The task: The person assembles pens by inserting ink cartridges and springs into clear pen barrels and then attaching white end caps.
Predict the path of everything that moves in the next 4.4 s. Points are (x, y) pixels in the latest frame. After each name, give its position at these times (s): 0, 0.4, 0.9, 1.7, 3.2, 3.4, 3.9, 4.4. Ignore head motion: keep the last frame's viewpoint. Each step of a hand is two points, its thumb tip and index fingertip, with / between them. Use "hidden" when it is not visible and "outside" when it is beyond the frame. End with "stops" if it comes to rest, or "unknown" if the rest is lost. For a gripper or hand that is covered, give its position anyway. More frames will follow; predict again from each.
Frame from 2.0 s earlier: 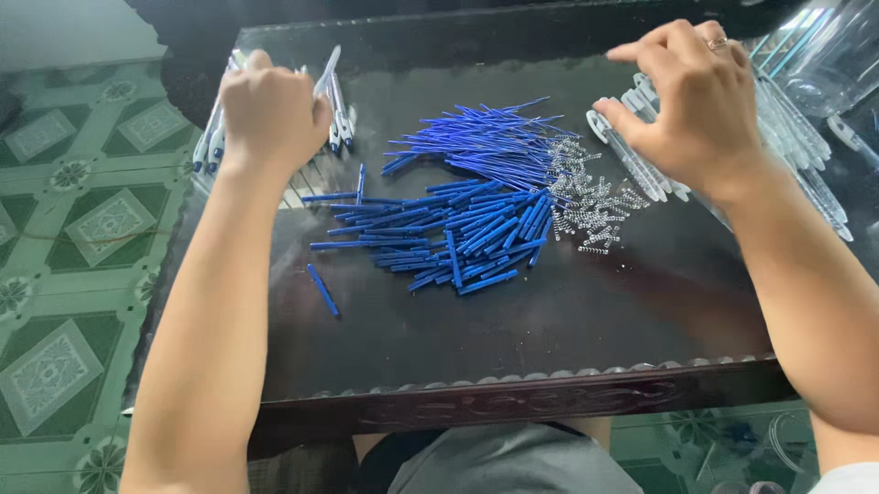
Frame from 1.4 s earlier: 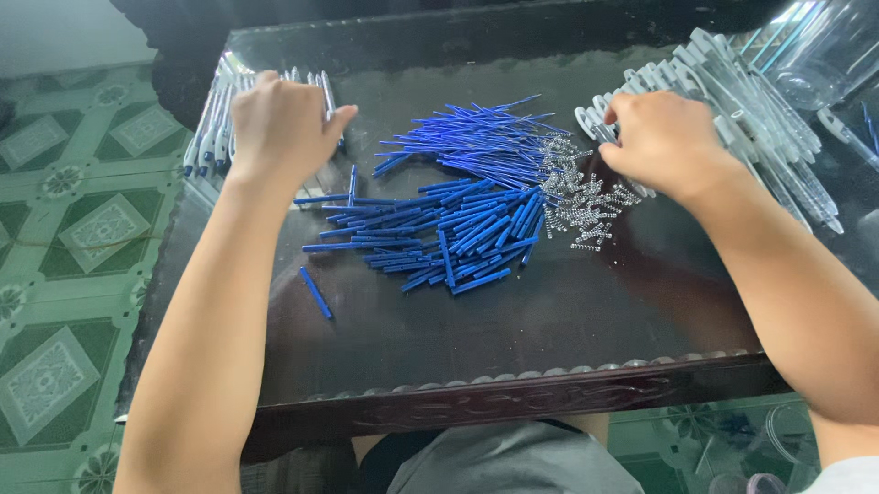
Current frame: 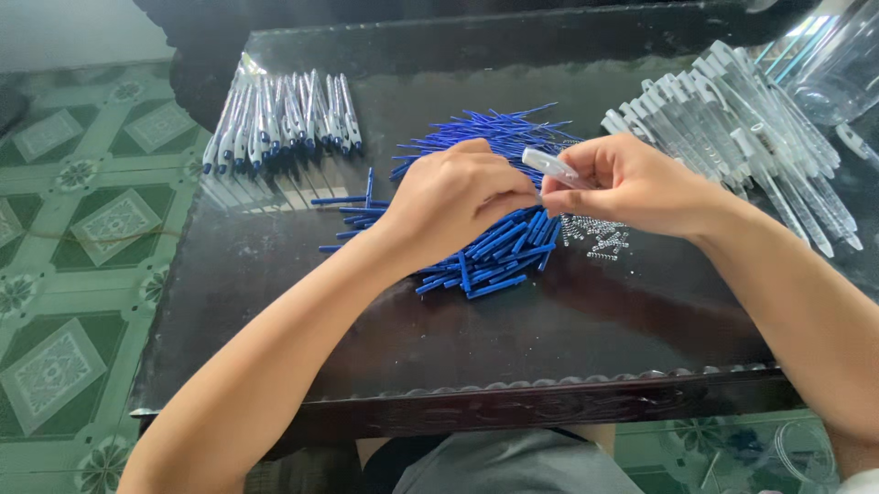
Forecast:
clear pen barrel with white clip: (566, 173) (569, 177) (562, 161) (608, 139) (576, 158) (579, 150) (583, 149) (589, 153)
small metal spring: (541, 198) (543, 193) (520, 145) hidden hidden hidden hidden hidden
thin blue ink cartridge: hidden hidden hidden (468, 154) (494, 148) hidden hidden hidden
left hand: (529, 200)/(524, 197) (540, 197)/(543, 192) (514, 143)/(518, 137) (450, 168)/(461, 157) (465, 142)/(462, 146) (462, 186)/(463, 123) (442, 186)/(437, 173) (440, 158)/(429, 164)
right hand: (545, 203)/(549, 209) (544, 201)/(551, 211) (548, 177)/(536, 195) (594, 106)/(601, 159) (568, 167)/(521, 150) (571, 162)/(531, 146) (585, 163)/(538, 148) (581, 167)/(544, 162)

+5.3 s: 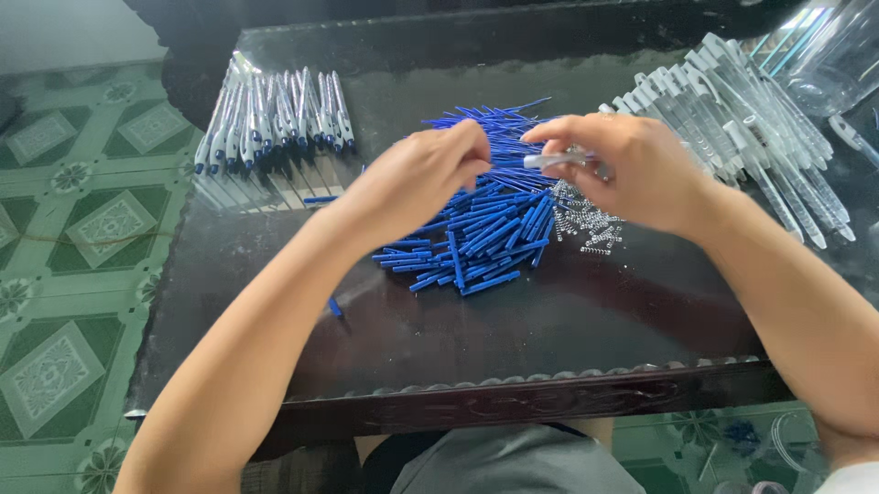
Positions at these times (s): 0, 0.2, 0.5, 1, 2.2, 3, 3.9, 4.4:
clear pen barrel with white clip: (567, 159) (556, 171) (564, 179) (557, 183) (236, 65) hidden hidden hidden
clear pen barrel with white clip: hidden hidden hidden hidden (635, 152) (616, 118) (588, 135) (548, 157)
small metal spring: hidden hidden hidden hidden hidden hidden (547, 168) (509, 151)
thin blue ink cartridge: (508, 169) (551, 171) hidden hidden hidden hidden hidden hidden
left hand: (480, 161)/(474, 172) (506, 171)/(494, 176) (521, 185)/(512, 151) (518, 189)/(505, 152) (306, 105)/(273, 127) (376, 97)/(352, 123) (522, 203)/(522, 158) (492, 140)/(492, 147)
right hand: (550, 171)/(531, 142) (539, 186)/(528, 148) (546, 192)/(541, 155) (539, 201)/(545, 154) (609, 104)/(616, 82) (638, 132)/(654, 139) (557, 177)/(564, 177) (545, 170)/(510, 161)

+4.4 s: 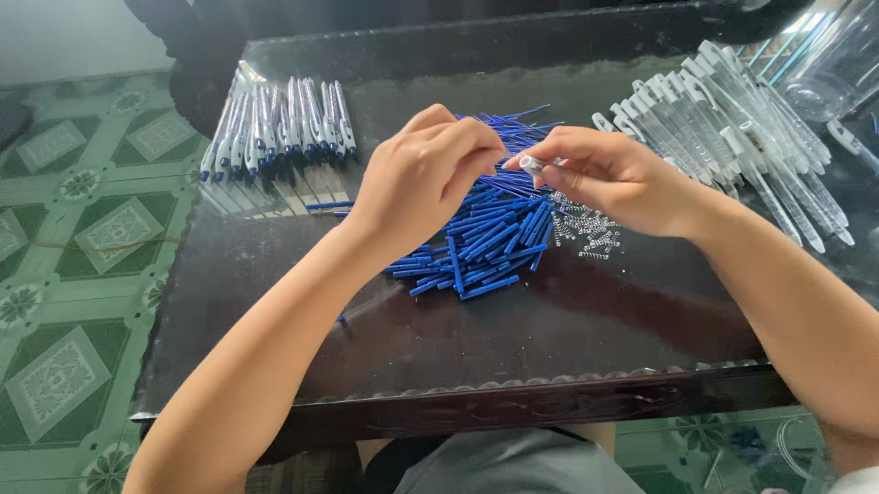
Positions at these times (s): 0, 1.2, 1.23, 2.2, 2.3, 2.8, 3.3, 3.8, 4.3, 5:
clear pen barrel with white clip: (547, 165) (578, 154) (578, 154) (582, 151) (579, 151) (578, 155) (578, 157) (586, 150) (606, 129) (606, 129)
thin blue ink cartridge: hidden hidden hidden (434, 170) (436, 167) hidden hidden hidden (492, 140) (491, 142)
left hand: (491, 148)/(492, 155) (423, 163)/(425, 161) (424, 158)/(422, 160) (403, 177)/(391, 166) (404, 172)/(398, 167) (398, 159)/(389, 149) (392, 174)/(390, 170) (391, 166)/(388, 165) (410, 151)/(403, 156) (409, 152)/(401, 158)
right hand: (544, 177)/(510, 168) (547, 179)/(551, 169) (546, 181)/(547, 163) (566, 160)/(554, 173) (566, 164)/(555, 175) (573, 167)/(560, 181) (568, 168)/(557, 180) (577, 160)/(571, 177) (577, 134)/(576, 152) (577, 133)/(577, 151)

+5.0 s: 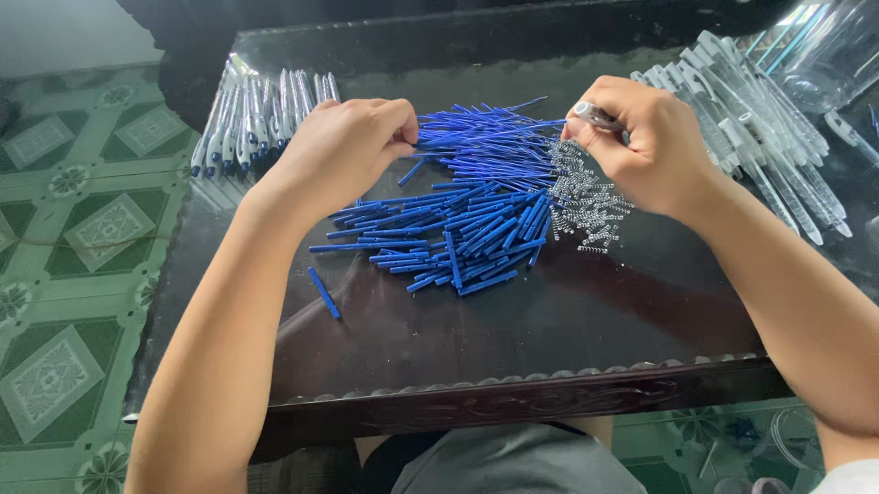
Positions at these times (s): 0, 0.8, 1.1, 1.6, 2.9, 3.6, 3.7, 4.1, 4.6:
clear pen barrel with white clip: (603, 121) (590, 132) (599, 108) (590, 125) (545, 166) (540, 176) (540, 175) (387, 44) hidden
thin blue ink cartridge: (488, 134) (518, 158) (506, 124) (508, 136) hidden hidden hidden hidden hidden
blue plastic pen plunger: hidden (462, 183) (448, 155) (448, 161) (484, 171) (490, 179) (489, 178) hidden hidden
left hand: (404, 145)/(396, 150) (469, 200)/(490, 179) (448, 168)/(463, 154) (447, 177)/(465, 160) (489, 191)/(515, 155) (497, 181)/(480, 185) (501, 181)/(479, 183) (347, 85)/(338, 95) (289, 113)/(255, 134)
right hand: (574, 125)/(574, 143) (557, 143)/(543, 146) (585, 122)/(551, 98) (576, 131)/(541, 101) (524, 171)/(518, 151) (518, 182)/(523, 168) (518, 182)/(523, 166) (553, 133)/(582, 83) (620, 106)/(623, 110)

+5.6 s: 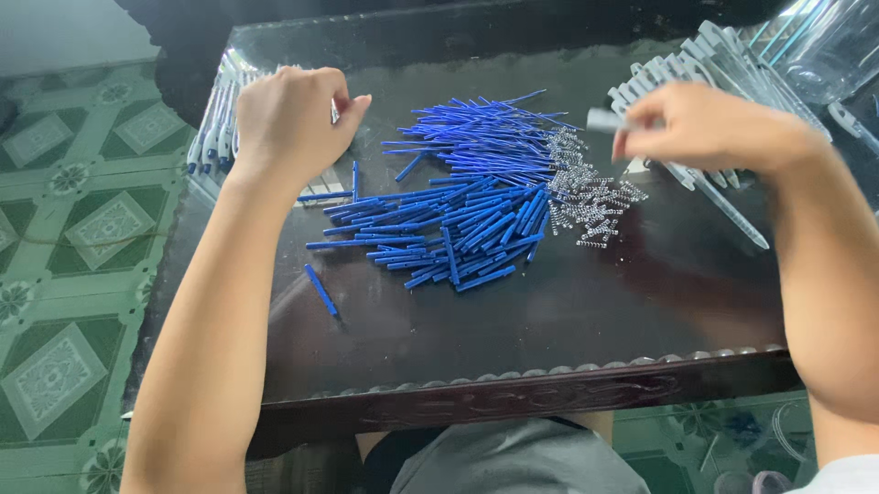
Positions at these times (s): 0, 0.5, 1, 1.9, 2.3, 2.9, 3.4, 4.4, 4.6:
clear pen barrel with white clip: (625, 125) (630, 140) (583, 119) (567, 149) (554, 156) (547, 158) (548, 175) (570, 128) (553, 132)
small metal spring: hidden (620, 181) (529, 167) (506, 142) (505, 145) hidden hidden hidden hidden
left hand: (364, 96)/(339, 120) (372, 101)/(346, 125) (534, 185)/(507, 193) (491, 144)/(469, 157) (496, 151)/(477, 158) (499, 155)/(479, 161) (504, 188)/(492, 182) (391, 152)/(387, 141) (376, 149)/(375, 149)
right hand: (631, 146)/(622, 168) (631, 172)/(625, 185) (532, 160)/(537, 161) (532, 172)/(522, 141) (527, 174)/(519, 148) (522, 178)/(511, 142) (520, 192)/(517, 177) (562, 113)/(542, 123) (554, 126)/(537, 128)

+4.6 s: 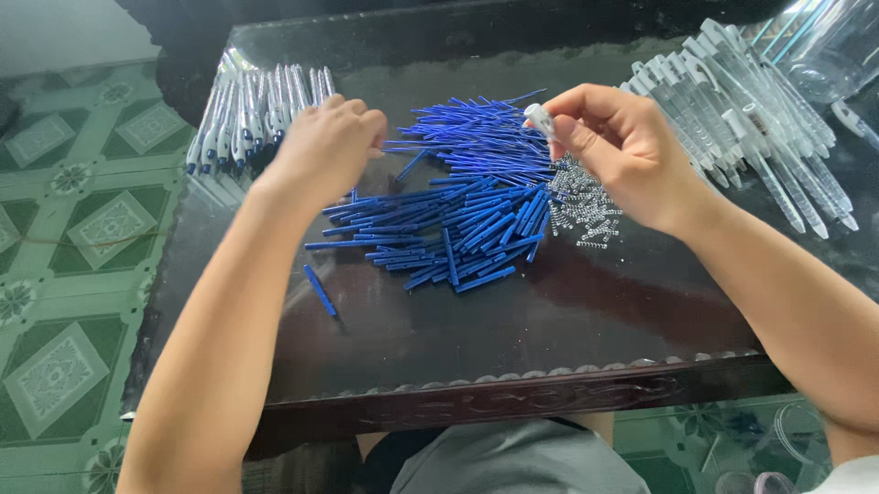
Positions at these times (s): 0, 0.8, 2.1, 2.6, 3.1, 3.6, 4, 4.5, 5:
clear pen barrel with white clip: (551, 132) (602, 102) (661, 52) (657, 56) (661, 54) (592, 114) (590, 104) (558, 140) (544, 174)
thin blue ink cartridge: (418, 150) (508, 130) (551, 96) (549, 99) (551, 100) (508, 121) (492, 102) (499, 137) hidden
blue plastic pen plunger: hidden hidden (467, 137) (469, 142) (468, 143) (438, 134) (415, 120) hidden hidden
left hand: (374, 149)/(373, 149) (453, 165)/(446, 165) (457, 147)/(470, 123) (453, 152)/(476, 131) (457, 148)/(476, 130) (471, 132)/(460, 152) (451, 115)/(444, 138) (474, 144)/(471, 120) (516, 158)/(534, 95)
right hand: (551, 126)/(535, 128) (555, 105)/(559, 111) (618, 48)/(620, 68) (614, 51)/(615, 74) (615, 50)/(619, 72) (555, 135)/(545, 118) (571, 110)/(548, 89) (536, 141)/(527, 124) (512, 173)/(525, 161)

